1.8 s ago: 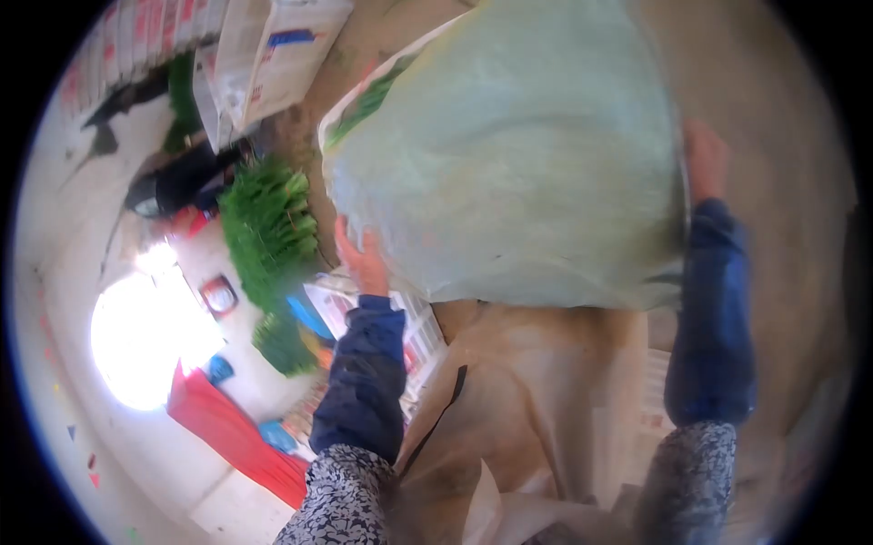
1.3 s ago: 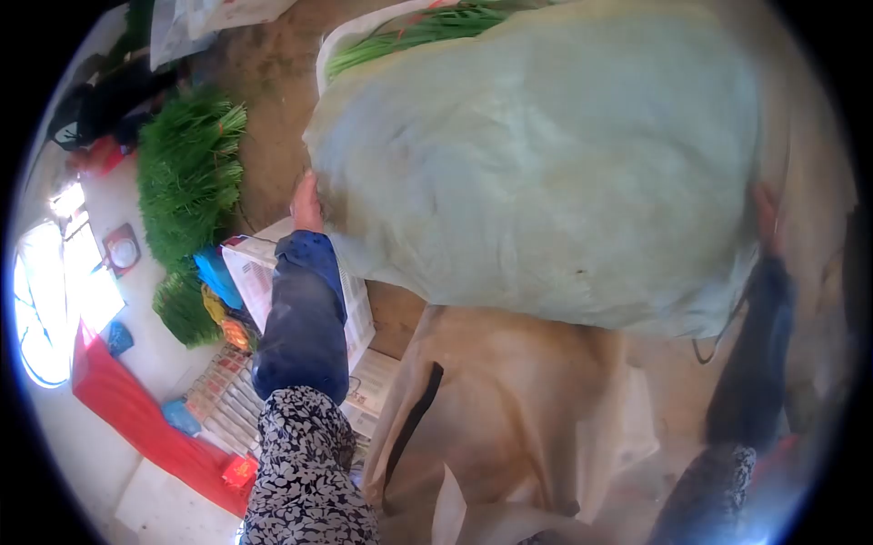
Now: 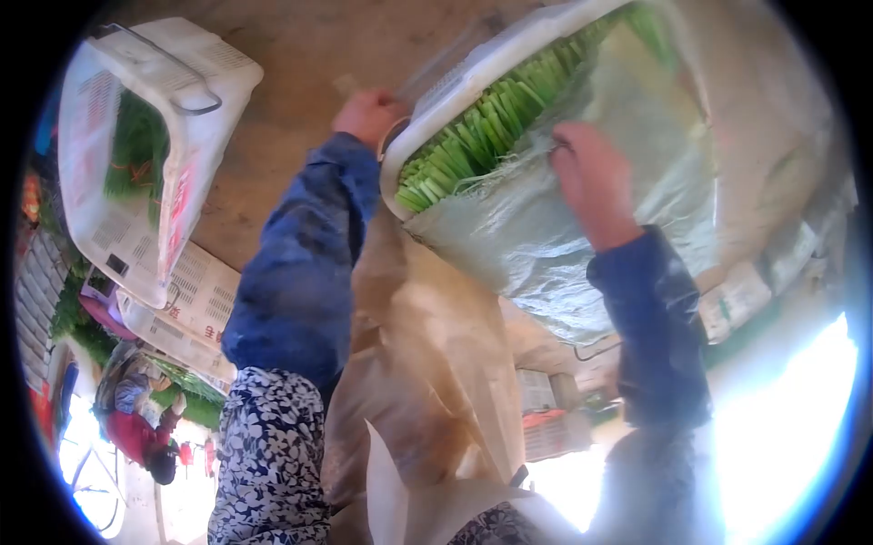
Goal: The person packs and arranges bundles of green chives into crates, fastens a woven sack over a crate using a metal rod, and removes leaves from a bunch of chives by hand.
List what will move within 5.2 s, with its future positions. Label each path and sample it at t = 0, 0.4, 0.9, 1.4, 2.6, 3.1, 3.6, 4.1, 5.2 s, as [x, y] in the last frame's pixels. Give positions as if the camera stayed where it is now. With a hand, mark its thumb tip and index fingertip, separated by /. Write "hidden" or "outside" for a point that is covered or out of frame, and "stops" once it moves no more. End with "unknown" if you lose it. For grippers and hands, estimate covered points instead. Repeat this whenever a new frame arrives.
pale green woven sack: [587, 225] [579, 161] [596, 168] [571, 153] [555, 188] [555, 188] [555, 188] [555, 188] [410, 132]
bent metal rod handle: [597, 353] [597, 353] [597, 353] [597, 353] [597, 353] [597, 353] [597, 353] [678, 348] [672, 332]
bent metal rod handle: [436, 65] [533, 48] [558, 72] [574, 92] [550, 69] [550, 69] [550, 69] [550, 69] hidden
left hand: [403, 106]/[397, 105] [402, 174]/[380, 175] [474, 28]/[461, 11] [464, 7]/outside [610, 222]/[647, 192] [581, 276]/[613, 241] [580, 275]/[616, 242] [638, 320]/[672, 304] [470, 334]/[536, 232]
right hand: [556, 148]/[549, 129] [533, 37]/[537, 29] [617, 32]/[590, 17] [628, 67]/[612, 65] [667, 182]/[697, 176] [641, 227]/[668, 218] [622, 263]/[646, 250] [649, 301]/[656, 312] [411, 444]/[403, 422]

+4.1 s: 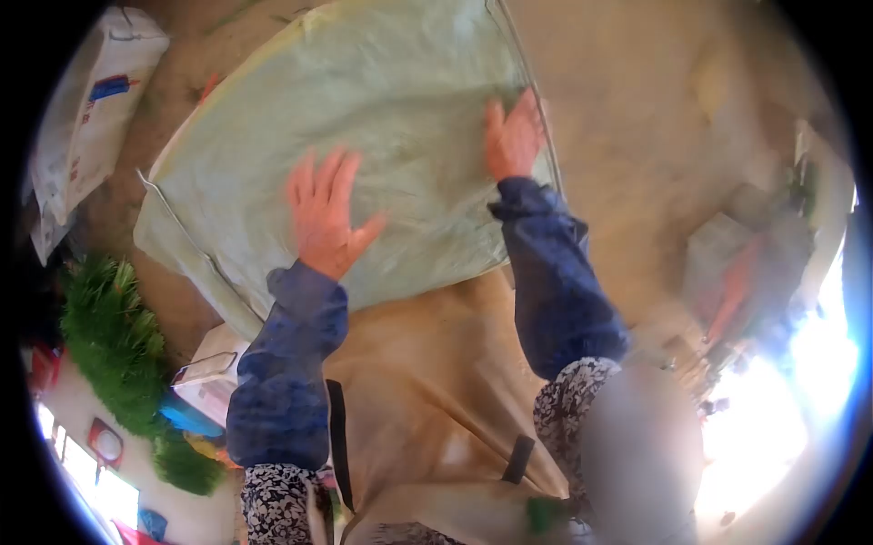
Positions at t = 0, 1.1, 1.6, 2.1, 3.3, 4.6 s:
pale green woven sack: [362, 157] [241, 319] [245, 287] [245, 287] [285, 286] [288, 315]
bent metal rod handle: [533, 98] [492, 88] stops
left hand: [382, 214]/[355, 158] [210, 396]/[183, 373] [361, 243]/[352, 207] [356, 259]/[343, 222] [275, 367]/[276, 355] [252, 453]/[247, 438]
right hand: [493, 108]/[535, 91] [317, 453]/[303, 440] [397, 211]/[396, 181] [378, 222]/[370, 184] [288, 230]/[270, 202] [247, 181]/[246, 169]

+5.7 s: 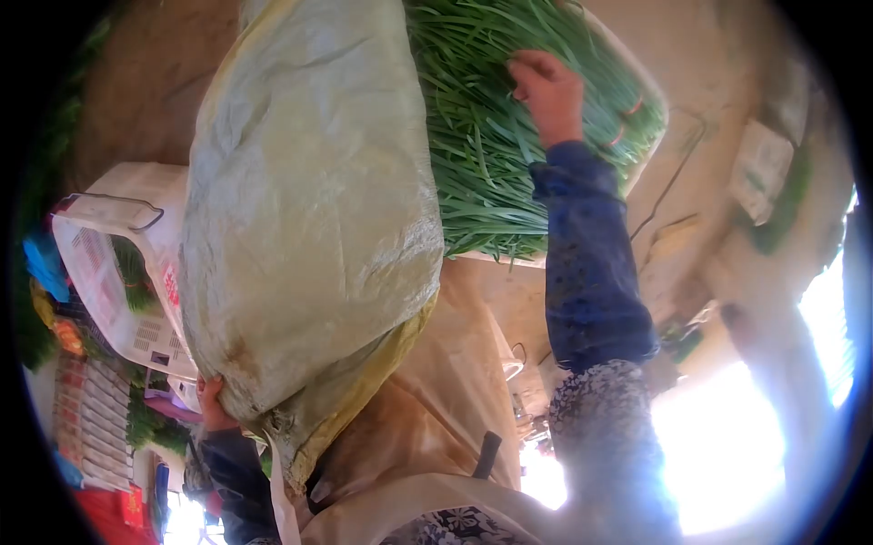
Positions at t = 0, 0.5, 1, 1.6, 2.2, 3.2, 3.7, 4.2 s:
pale green woven sack: [314, 218] [317, 223] [319, 226] [321, 229] [325, 227] [328, 215] [326, 222] [299, 229]

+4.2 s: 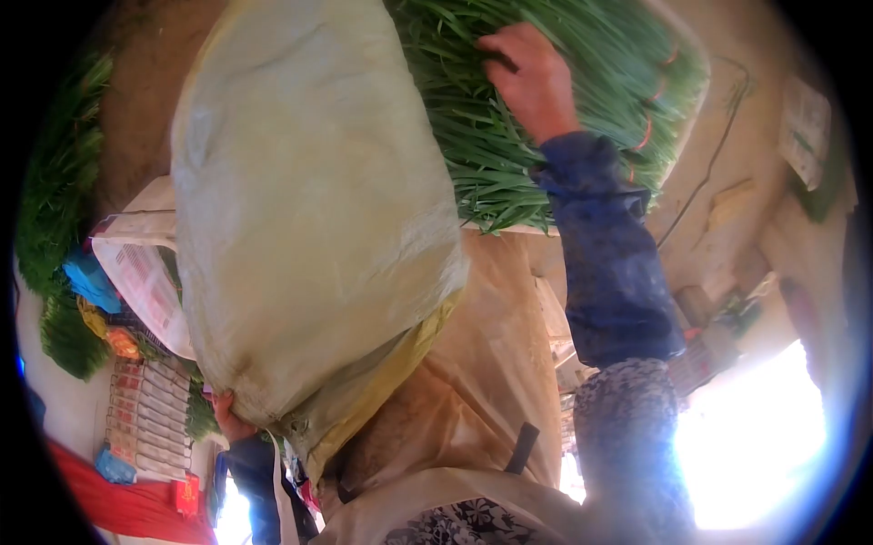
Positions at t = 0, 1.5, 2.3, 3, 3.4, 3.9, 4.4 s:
pale green woven sack: [321, 218] [291, 229] [296, 227] [263, 179] stops
left hand: [228, 395]/[222, 367] [271, 420]/[270, 411] [284, 415]/[284, 408] [207, 325]/[190, 311] [450, 117]/[451, 72] [448, 139]/[442, 98] [447, 139]/[443, 100]
right hand: [497, 59]/[490, 44] [420, 193]/[405, 155] [439, 140]/[438, 90] [487, 70]/[490, 60] [492, 67]/[489, 53] [482, 67]/[480, 54] [628, 155]/[650, 126]

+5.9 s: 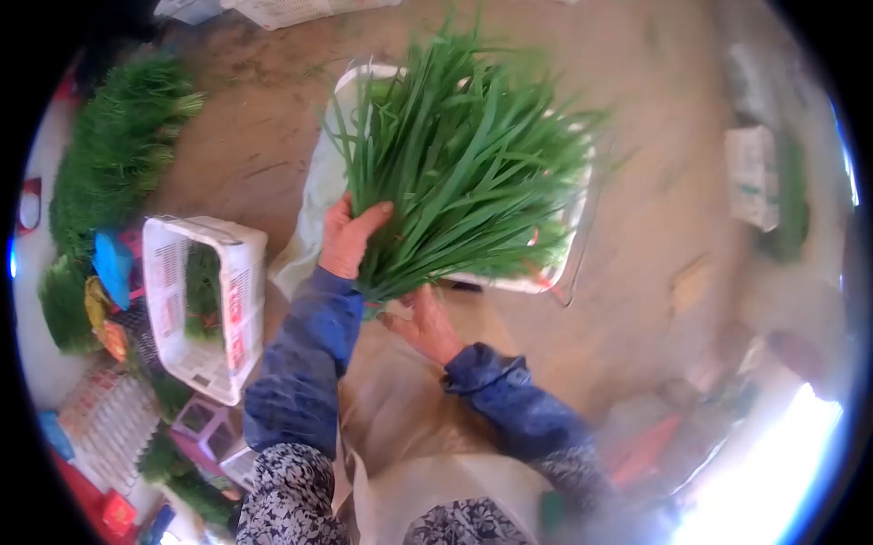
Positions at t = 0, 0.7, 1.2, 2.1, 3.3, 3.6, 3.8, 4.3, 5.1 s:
tied bunch of green chives: [443, 184] [329, 343] [331, 344] [323, 368] [281, 401] [292, 408] [293, 420] [274, 422] [245, 425]
left hand: [386, 207]/[384, 191] [307, 389]/[303, 354] [307, 379]/[308, 350] [310, 392]/[307, 377] [264, 413]/[271, 403] [277, 425]/[281, 415] [281, 440]/[285, 430] [266, 447]/[271, 439] [237, 444]/[242, 433]
right hand: [394, 315]/[417, 286] [336, 396]/[324, 378] [435, 402]/[429, 381] [322, 388]/[322, 373] [249, 259]/[251, 243] [279, 358]/[285, 346] [253, 314]/[259, 299] [255, 375]/[255, 359] [240, 367]/[231, 363]

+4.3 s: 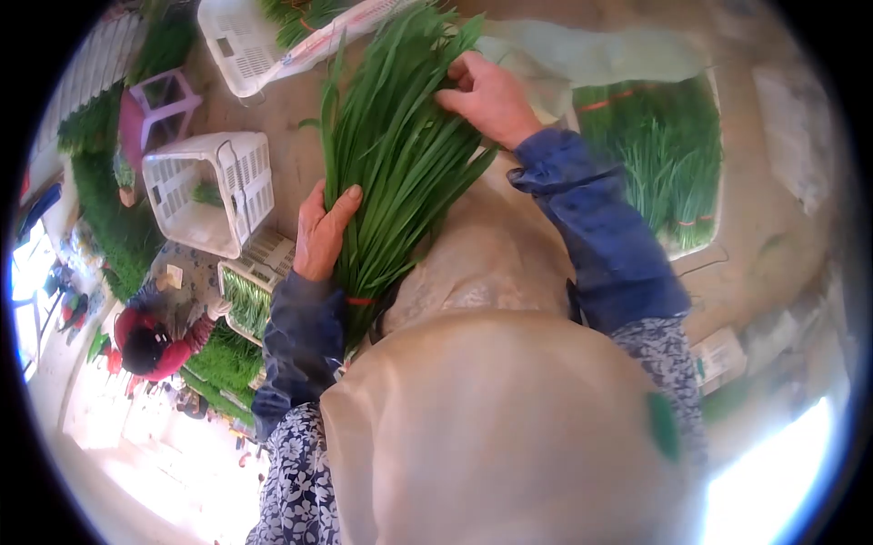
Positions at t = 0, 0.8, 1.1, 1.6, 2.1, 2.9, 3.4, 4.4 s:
tied bunch of green chives: [396, 163] [339, 131] [345, 124] [332, 145] [329, 136] [328, 127] [370, 84] [359, 79]
left hand: [353, 186]/[356, 178] [299, 146]/[309, 136] [293, 148]/[306, 137] [280, 157]/[294, 154] [272, 172]/[291, 167] [275, 177]/[295, 172] [294, 123]/[316, 121] [292, 128]/[312, 113]
right hand: [441, 93]/[456, 79] [425, 65]/[416, 49] outside [513, 60]/[523, 51] [475, 28]/[483, 19] [395, 52]/[392, 40] [535, 61]/[555, 31] [526, 143]/[526, 117]

